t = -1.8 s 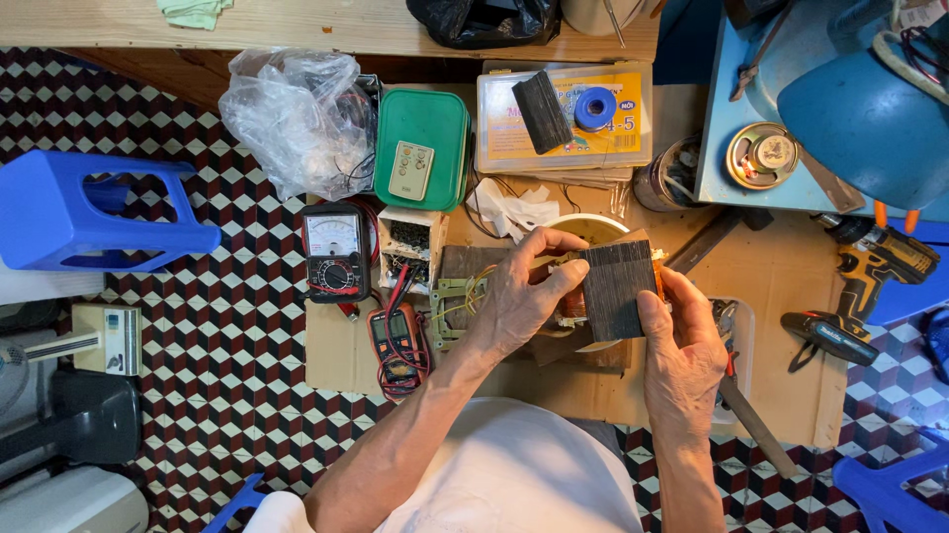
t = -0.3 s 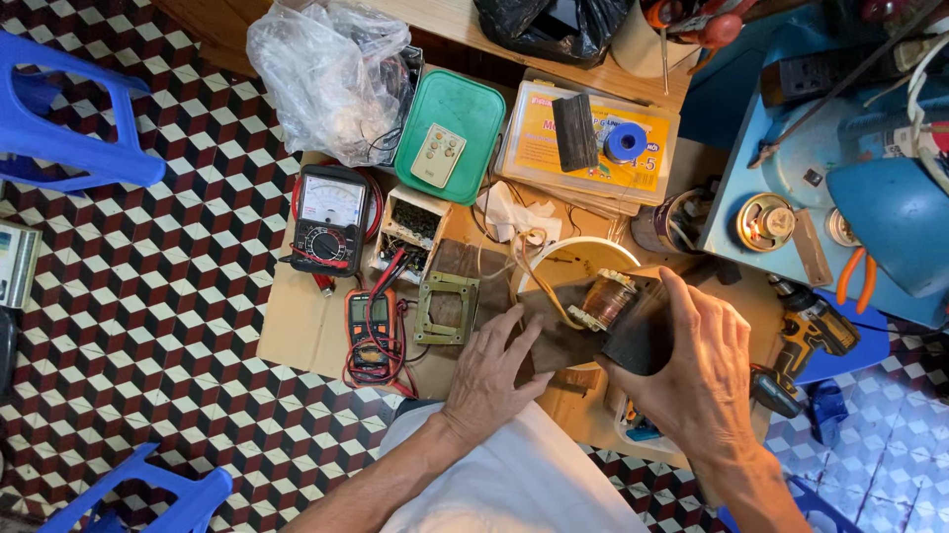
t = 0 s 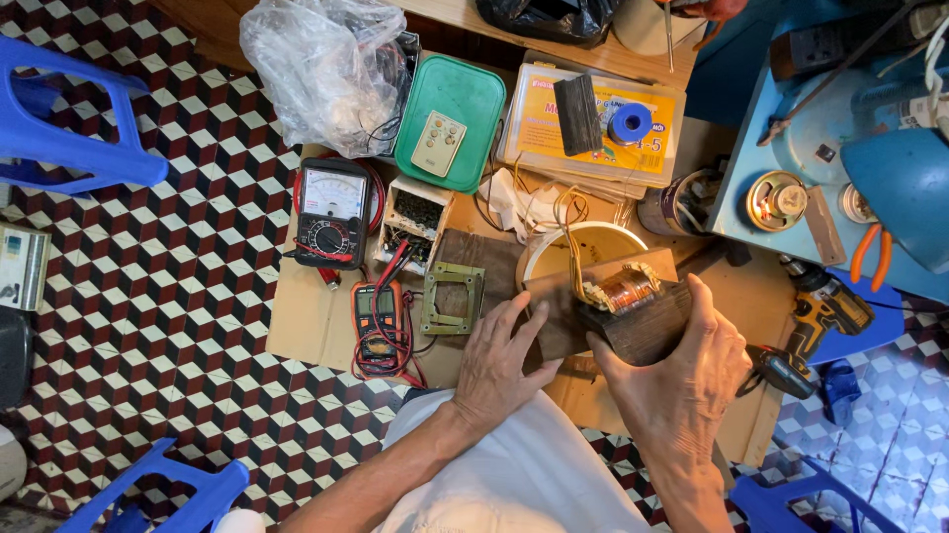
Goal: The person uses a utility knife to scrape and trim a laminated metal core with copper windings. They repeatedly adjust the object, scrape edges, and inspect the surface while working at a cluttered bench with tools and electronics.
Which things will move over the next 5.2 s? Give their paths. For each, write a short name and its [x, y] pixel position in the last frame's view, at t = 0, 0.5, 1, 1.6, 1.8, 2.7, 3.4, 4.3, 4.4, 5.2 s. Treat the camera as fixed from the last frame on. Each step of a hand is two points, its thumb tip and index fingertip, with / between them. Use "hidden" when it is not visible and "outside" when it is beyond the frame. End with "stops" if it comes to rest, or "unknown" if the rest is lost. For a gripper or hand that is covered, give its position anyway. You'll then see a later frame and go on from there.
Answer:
laminated transformer core with copper windings: [641, 311] [623, 312] [614, 302] [649, 318] [672, 316] [619, 313] [671, 338] stops
white plastic bucket: [575, 258] [575, 258] [586, 250] [579, 264] [598, 259] [580, 269] [580, 288] stops
small brown wooden board: [564, 318] [558, 324] [623, 297] [660, 296] [678, 283] [617, 275] [617, 320] stops
green metal frame bracket: [452, 299] [452, 299] [452, 299] [452, 299] [452, 299] [452, 299] [452, 299] [467, 300] [477, 314] [483, 284]
large dark brown base board: [482, 274] [482, 274] [482, 274] [482, 274] [482, 274] [482, 274] [482, 274] [482, 274] [482, 274] [509, 319]
left hand: [552, 364]/[541, 304] [530, 296]/[517, 271] [544, 242]/[528, 216] [529, 292]/[517, 273] [541, 281]/[527, 264] [523, 276]/[524, 278] [426, 329]/[420, 320] [453, 306]/[442, 304] [461, 322]/[455, 322] [451, 279]/[433, 263]
right hand: [593, 340]/[697, 277] [740, 362]/[729, 337] [703, 331]/[649, 297] [711, 276]/[648, 265] [729, 285]/[661, 268] [542, 339]/[527, 336] [638, 383]/[616, 372] [565, 383]/[556, 381] [564, 381]/[555, 379] [674, 387]/[641, 375]

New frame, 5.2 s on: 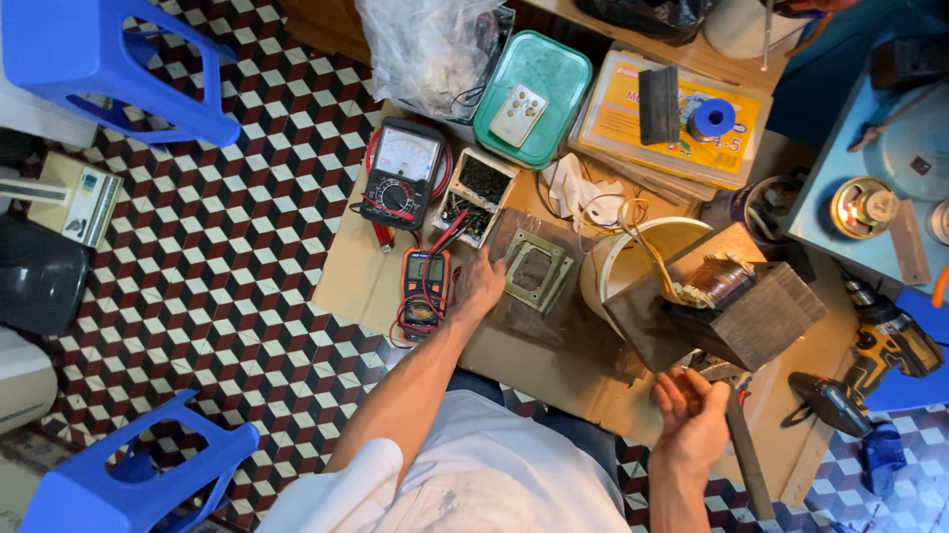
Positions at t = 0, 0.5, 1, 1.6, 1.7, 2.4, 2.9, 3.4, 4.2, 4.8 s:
laminated transformer core with copper windings: [752, 305] [706, 322] [651, 329] [660, 314] [656, 312] [754, 293] [731, 297] [738, 290] [748, 301] [756, 302]
white plastic bucket: [648, 269] [631, 264] [609, 261] [629, 246] [629, 244] [724, 222] stops
small brown wooden board: [682, 301] [664, 299] [648, 296] [654, 289] [654, 288] [782, 264] stops
green metal frame bracket: [534, 269] [516, 275] [518, 270] [541, 239] [542, 239] [608, 232] stops
large dark brown base board: [560, 301] [562, 304] [560, 292] [572, 264] [572, 265] [711, 302] stops
left hand: [504, 259]/[488, 243] [520, 249]/[472, 237] [528, 242]/[471, 237] [567, 223]/[507, 204] [567, 225]/[510, 206] [651, 242]/[648, 219] [842, 293]/[853, 249] [824, 314]/[854, 231] [787, 348]/[845, 215] [805, 341]/[863, 244]
right hand: [723, 387]/[688, 374] [631, 366]/[612, 362] [632, 363]/[614, 349] [625, 357]/[614, 347] [625, 355]/[615, 346] [750, 393]/[751, 380] [889, 302]/[888, 293] [895, 256]/[902, 257] [944, 331]/outside outside

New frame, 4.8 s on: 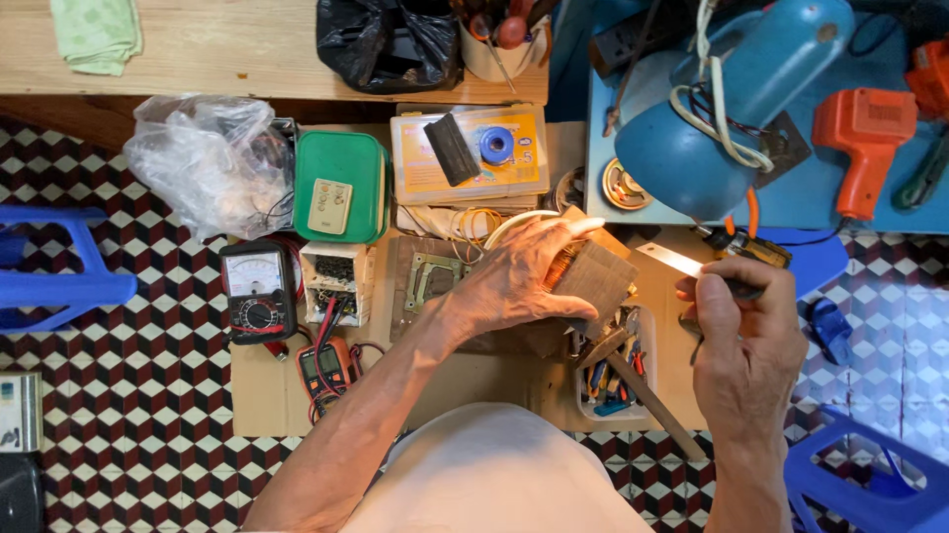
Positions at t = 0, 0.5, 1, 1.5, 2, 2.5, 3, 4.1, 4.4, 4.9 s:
thin flat metal strip: [675, 262] [670, 283] [654, 280] [653, 278] [649, 274] [638, 274] [637, 258] hidden hidden hidden
right hand: [710, 281]/[712, 276] [698, 301]/[702, 286] [681, 296]/[685, 284] [681, 295]/[683, 283] [678, 292]/[678, 281] [656, 292]/[660, 284] [640, 268]/[644, 249] [627, 259]/[629, 237] [629, 256]/[620, 243] [680, 190]/[701, 181]

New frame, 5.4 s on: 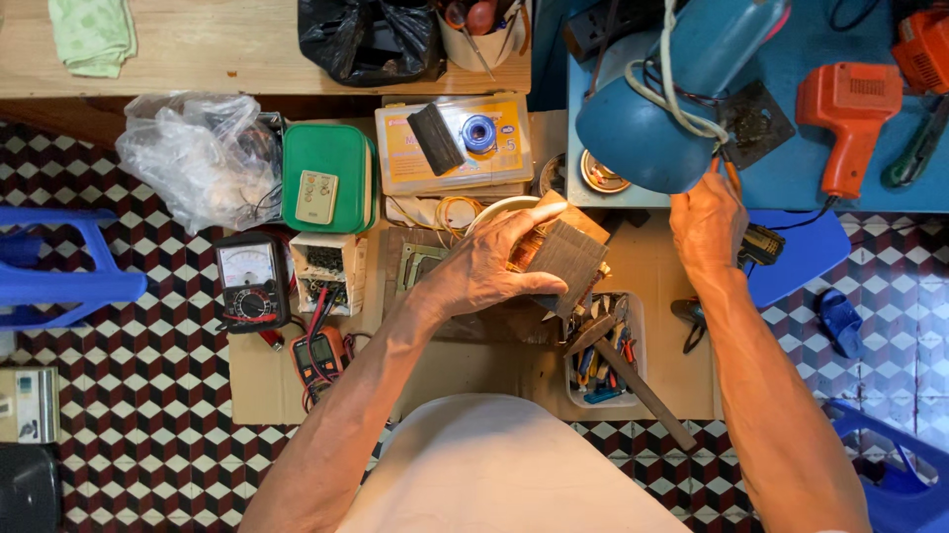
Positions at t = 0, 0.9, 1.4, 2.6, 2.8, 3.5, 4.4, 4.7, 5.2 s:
laminated transformer core with copper windings: [564, 264] [575, 279] [572, 276] stops
thin flat metal strip: hidden [658, 257] [642, 262] [618, 262] [614, 262] hidden hidden hidden hidden
left hand: [562, 295]/[562, 202] [600, 303]/[611, 241] [601, 301]/[608, 246] [601, 300]/[612, 240] [599, 299]/[609, 247] stops
right hand: [675, 182]/[679, 183] [688, 266]/[692, 259] [673, 265]/[668, 259] [617, 255]/[625, 252] [635, 251]/[629, 236] [617, 247]/[621, 236] [662, 203]/[693, 180] [669, 190]/[686, 183] [701, 172]/[704, 176]

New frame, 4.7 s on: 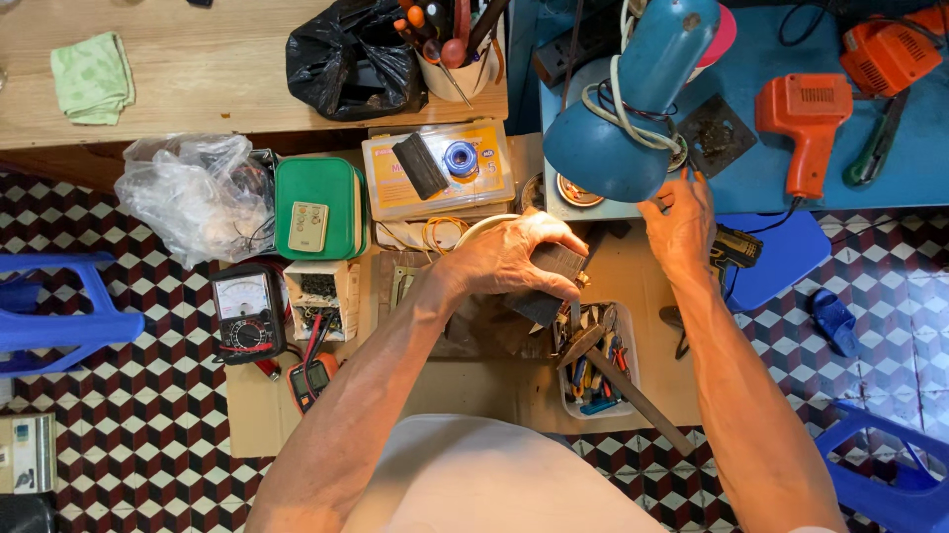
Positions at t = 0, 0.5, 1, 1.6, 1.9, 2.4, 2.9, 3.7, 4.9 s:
thin flat metal strip: hidden [655, 204] [644, 232] [614, 264] [608, 261] [605, 263] [603, 263] [600, 263] hidden
right hand: [642, 204]/[657, 197] [668, 185]/[673, 190] [663, 266]/[668, 245] [633, 258]/[644, 251] [628, 257]/[634, 252] [624, 258]/[629, 252] [594, 277]/[603, 267] [615, 250]/[623, 242] [608, 248]/[592, 225]

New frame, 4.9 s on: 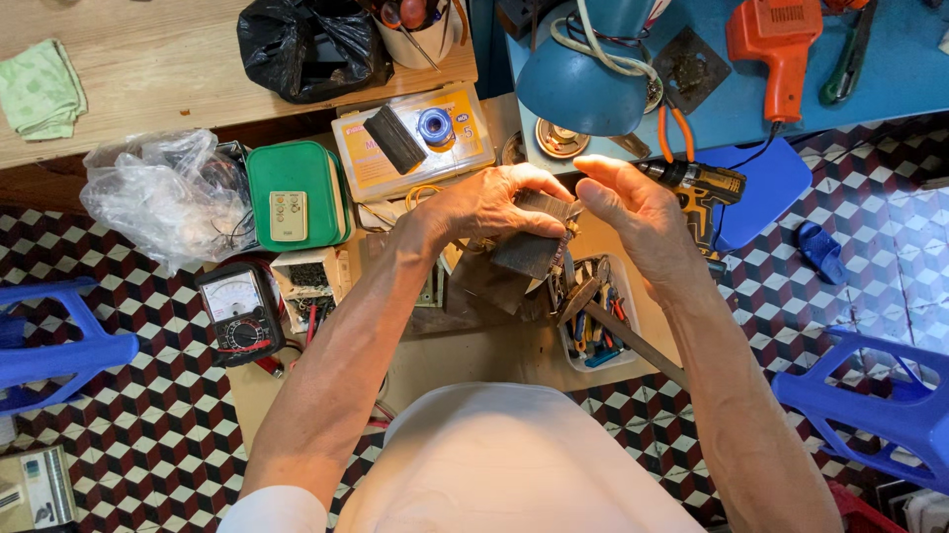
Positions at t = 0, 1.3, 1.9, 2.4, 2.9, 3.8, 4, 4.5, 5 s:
hammer with wooden handle: [626, 336] [626, 336] [626, 336] [626, 336] [626, 336] [648, 338] [656, 308] [639, 335] [611, 285]
right hand: [597, 188]/[578, 171] [582, 201]/[578, 182] [573, 194]/[563, 191] [579, 213]/[580, 200] [578, 218]/[582, 201] [608, 324]/[623, 313] [624, 314]/[649, 310] [616, 293]/[611, 294] [603, 258]/[621, 227]

